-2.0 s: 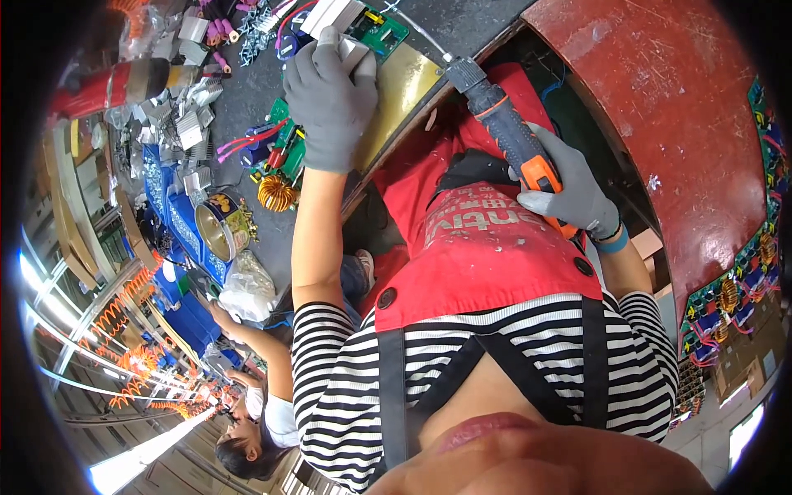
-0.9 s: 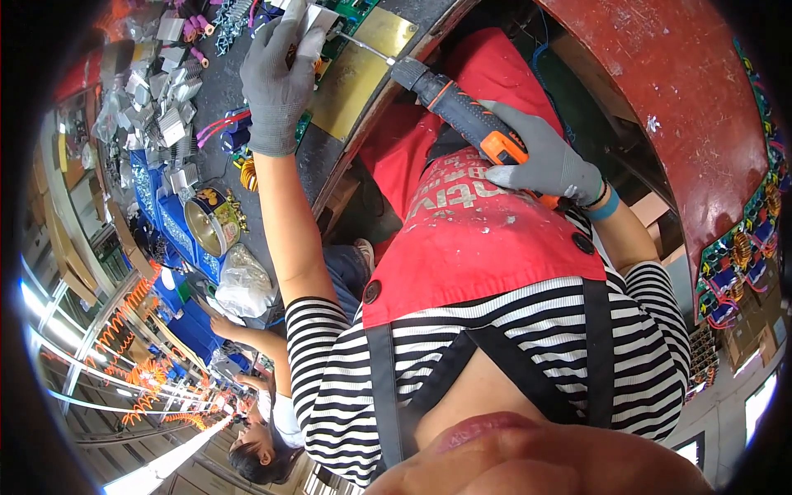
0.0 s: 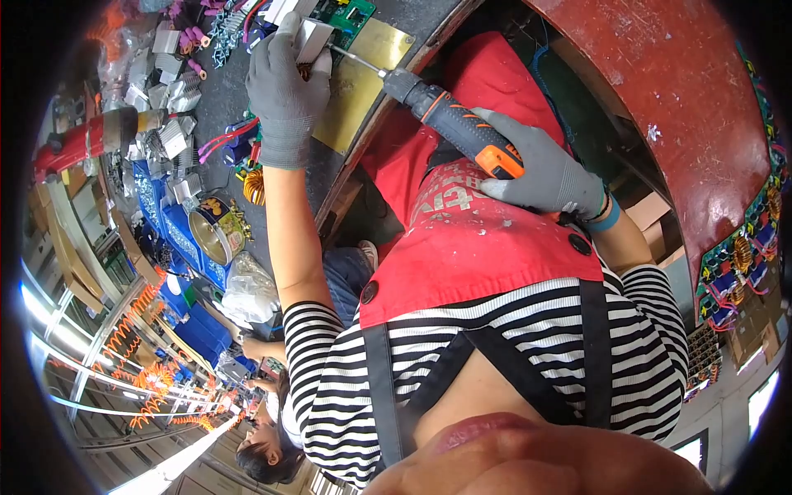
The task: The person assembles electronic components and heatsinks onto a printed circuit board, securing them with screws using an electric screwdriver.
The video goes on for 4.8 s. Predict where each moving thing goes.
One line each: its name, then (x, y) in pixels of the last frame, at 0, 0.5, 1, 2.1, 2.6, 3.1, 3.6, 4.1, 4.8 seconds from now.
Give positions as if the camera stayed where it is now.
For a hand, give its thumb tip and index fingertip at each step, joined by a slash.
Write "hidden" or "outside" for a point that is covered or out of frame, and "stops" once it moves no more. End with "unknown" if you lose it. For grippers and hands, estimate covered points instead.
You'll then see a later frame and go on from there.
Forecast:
gray and orange electric screwdriver: (458, 125) (462, 119) (490, 112) (449, 148) (463, 152) (453, 130) (520, 62) (532, 48) (524, 58)
finned aluminum heatsink: (312, 40) (308, 37) (295, 36) stops
small metal clamp with screw: hidden hidden hidden (210, 150) (248, 141) (259, 65) outside outside outside
left hand: (324, 52)/(298, 19) (326, 48)/(294, 16) (278, 57)/(255, 31) (207, 161)/(196, 145) (242, 156)/(244, 124) (231, 74)/(253, 42) unknown
right hand: (483, 186)/(476, 110) (507, 164)/(468, 146) (539, 174)/(494, 121) (513, 214)/(452, 145) (529, 214)/(462, 141) (491, 188)/(456, 100) (521, 135)/(526, 51) (535, 117)/(546, 41) (530, 126)/(532, 50)

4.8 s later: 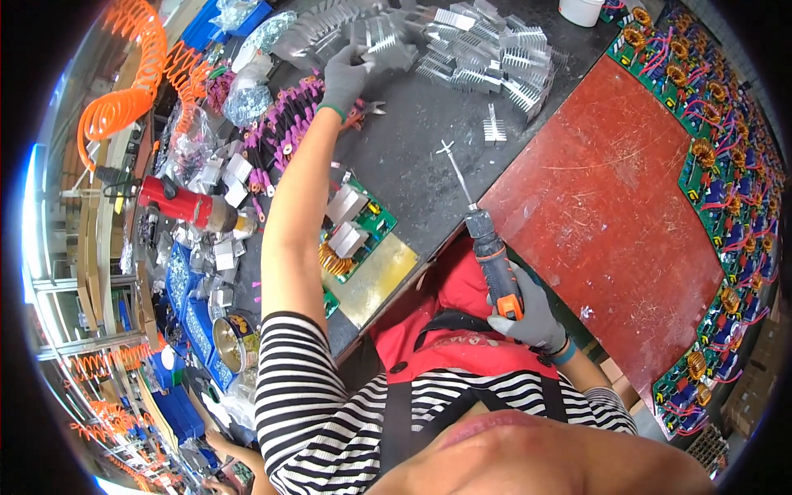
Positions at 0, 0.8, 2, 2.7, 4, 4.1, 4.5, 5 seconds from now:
gray and orange electric screwdriver: (495, 269) (500, 283) (432, 305) (429, 325) (396, 343) (396, 343) (392, 343) (389, 346)
green circuit board with copper coil: (328, 301) (328, 301) (328, 301) (328, 301) (319, 308) (320, 308) (318, 305) (311, 309)
finned aluminum heatsink: hidden (395, 119) (284, 323) (297, 286) (298, 298) (298, 298) hidden hidden
small metal clamp with screw: (445, 147) (452, 156) (332, 218) hidden (315, 294) (314, 294) hidden hidden
left hand: (373, 61)/(370, 52) (384, 138)/(403, 106) (298, 329)/(280, 323) (306, 294)/(287, 272) (304, 300)/(288, 274) stops
right hand: (493, 319)/(502, 261) (496, 334)/(506, 278) (448, 353)/(434, 301) (445, 373)/(434, 317) (418, 384)/(405, 340) (419, 384)/(406, 339) (413, 384)/(399, 339) (409, 383)/(393, 347)

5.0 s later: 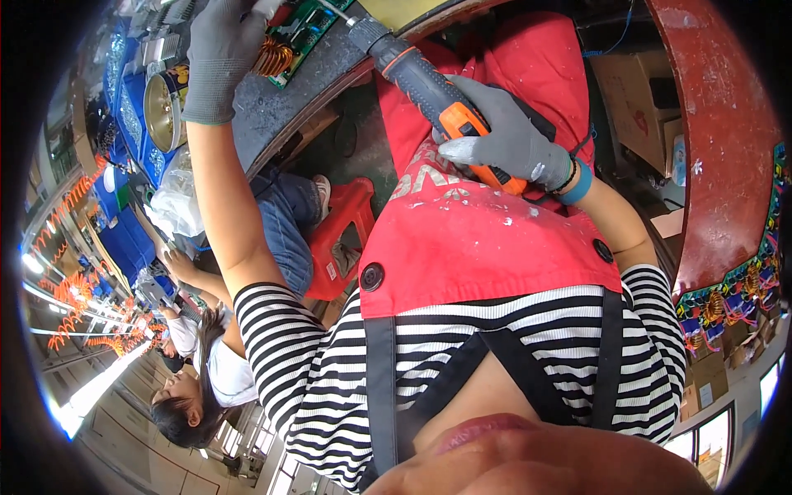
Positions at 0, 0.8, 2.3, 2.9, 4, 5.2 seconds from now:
gray and orange electric screwdriver: (424, 87) (425, 90) (425, 91) (425, 91) (419, 82) (482, 64)
green circuit board with copper coil: (293, 30) (294, 36) (305, 27) (300, 37) (306, 29) outside
right hand: (447, 155)/(427, 92) (466, 148)/(424, 117) (461, 149)/(417, 105) (459, 139)/(427, 121) (442, 151)/(435, 76) (543, 135)/(480, 82)

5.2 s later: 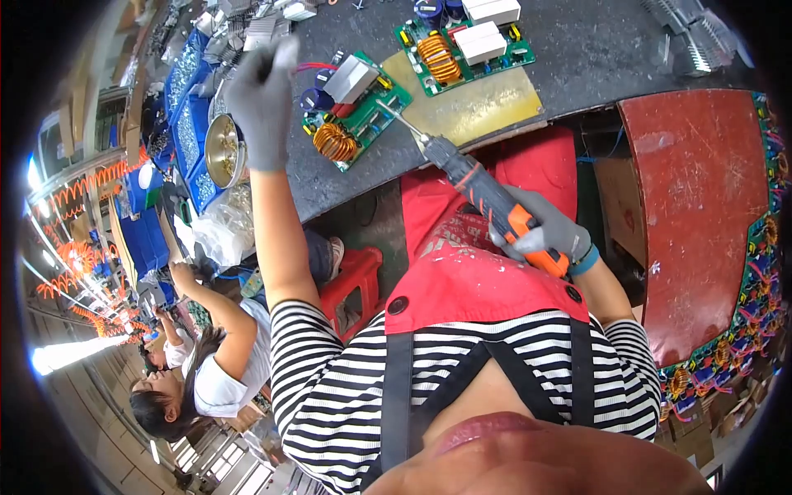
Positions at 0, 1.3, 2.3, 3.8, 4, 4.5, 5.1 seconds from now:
gray and orange electric screwdriver: (485, 193) (488, 208) (483, 201) (509, 183) (508, 187) (509, 196) (503, 200)
finned aluminum heatsink: hidden hidden hidden (288, 114) (337, 134) (350, 121) (350, 119)
small metal clamp with screw: hidden (330, 122) (335, 110) (401, 54) (399, 57) (405, 60) (396, 70)
left hand: (296, 46)/(292, 41) (307, 118)/(325, 108) (314, 105)/(335, 96) (285, 123)/(265, 106) (346, 150)/(314, 117) (361, 128)/(349, 93) (363, 126)/(342, 101)
right hand: (520, 252)/(482, 204) (522, 270)/(482, 206) (503, 251)/(479, 179) (515, 247)/(508, 175) (515, 252)/(507, 180) (515, 260)/(510, 187) (511, 265)/(505, 190)

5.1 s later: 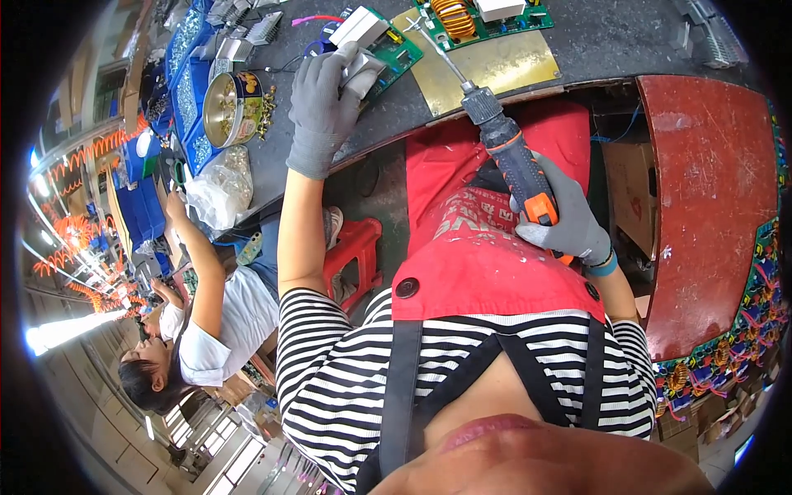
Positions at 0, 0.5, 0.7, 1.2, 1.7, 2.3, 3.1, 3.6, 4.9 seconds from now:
gray and orange electric screwdriver: (516, 163) (505, 163) (506, 164) (499, 182) (475, 176) (472, 174) (470, 177) (466, 179) (474, 176)
green circuit board with copper coil: (372, 62) (372, 62) (372, 62) (366, 74) (360, 86) (365, 82) (365, 77) (365, 72) (373, 66)
small metal clamp with screw: (415, 24) (402, 34) (405, 36) (402, 68) (382, 80) (382, 79) (383, 77) (380, 78) (376, 75)
left hand: (375, 76)/(356, 49) (385, 71)/(351, 46) (380, 82)/(354, 47) (362, 75)/(349, 45) (360, 72)/(350, 40) (355, 73)/(343, 47) (376, 82)/(355, 42) (377, 82)/(348, 53) (369, 82)/(356, 52)
right hand: (520, 232)/(519, 155) (513, 231)/(509, 156) (512, 231)/(509, 157) (506, 242)/(499, 176) (486, 233)/(474, 184) (483, 232)/(474, 179) (476, 236)/(480, 169) (473, 235)/(477, 167) (510, 222)/(458, 189)

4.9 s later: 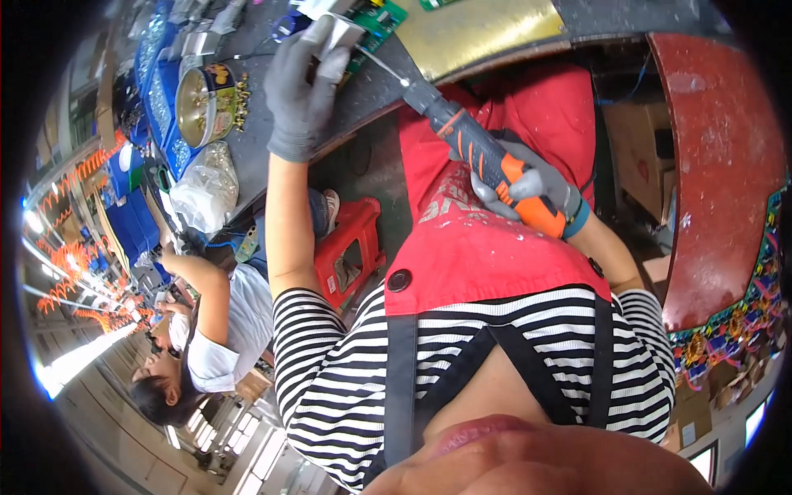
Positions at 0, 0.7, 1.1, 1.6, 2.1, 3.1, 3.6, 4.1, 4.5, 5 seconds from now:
gray and orange electric screwdriver: (475, 146) (541, 131) (519, 130) (529, 159) (538, 161) (542, 142) (536, 138) (547, 141) (629, 135) (658, 155)
green circuit board with copper coil: (349, 35) (334, 15) stops
finned aluminum heatsink: (319, 5) outside stops
finned aluminum heatsink: (339, 35) (330, 14) stops
small brass screw: hidden hidden hidden (349, 68) (353, 61) (406, 16) (416, 20) (419, 4) outside outside
left hand: (346, 53)/(329, 22) (300, 41)/(261, 24) (256, 72)/(248, 69) (328, 65)/(353, 57) (338, 59)/(363, 54) (394, 16)/(410, 19) (405, 21)/(409, 20) (442, 16)/outside (583, 0)/outside unknown
right hand: (520, 195)/(458, 161) (572, 198)/(522, 122) (550, 202)/(510, 127) (568, 227)/(518, 153) (583, 230)/(523, 158) (564, 211)/(539, 132) (555, 202)/(536, 125) (565, 209)/(540, 131) (621, 204)/(615, 123) (640, 209)/(647, 144)

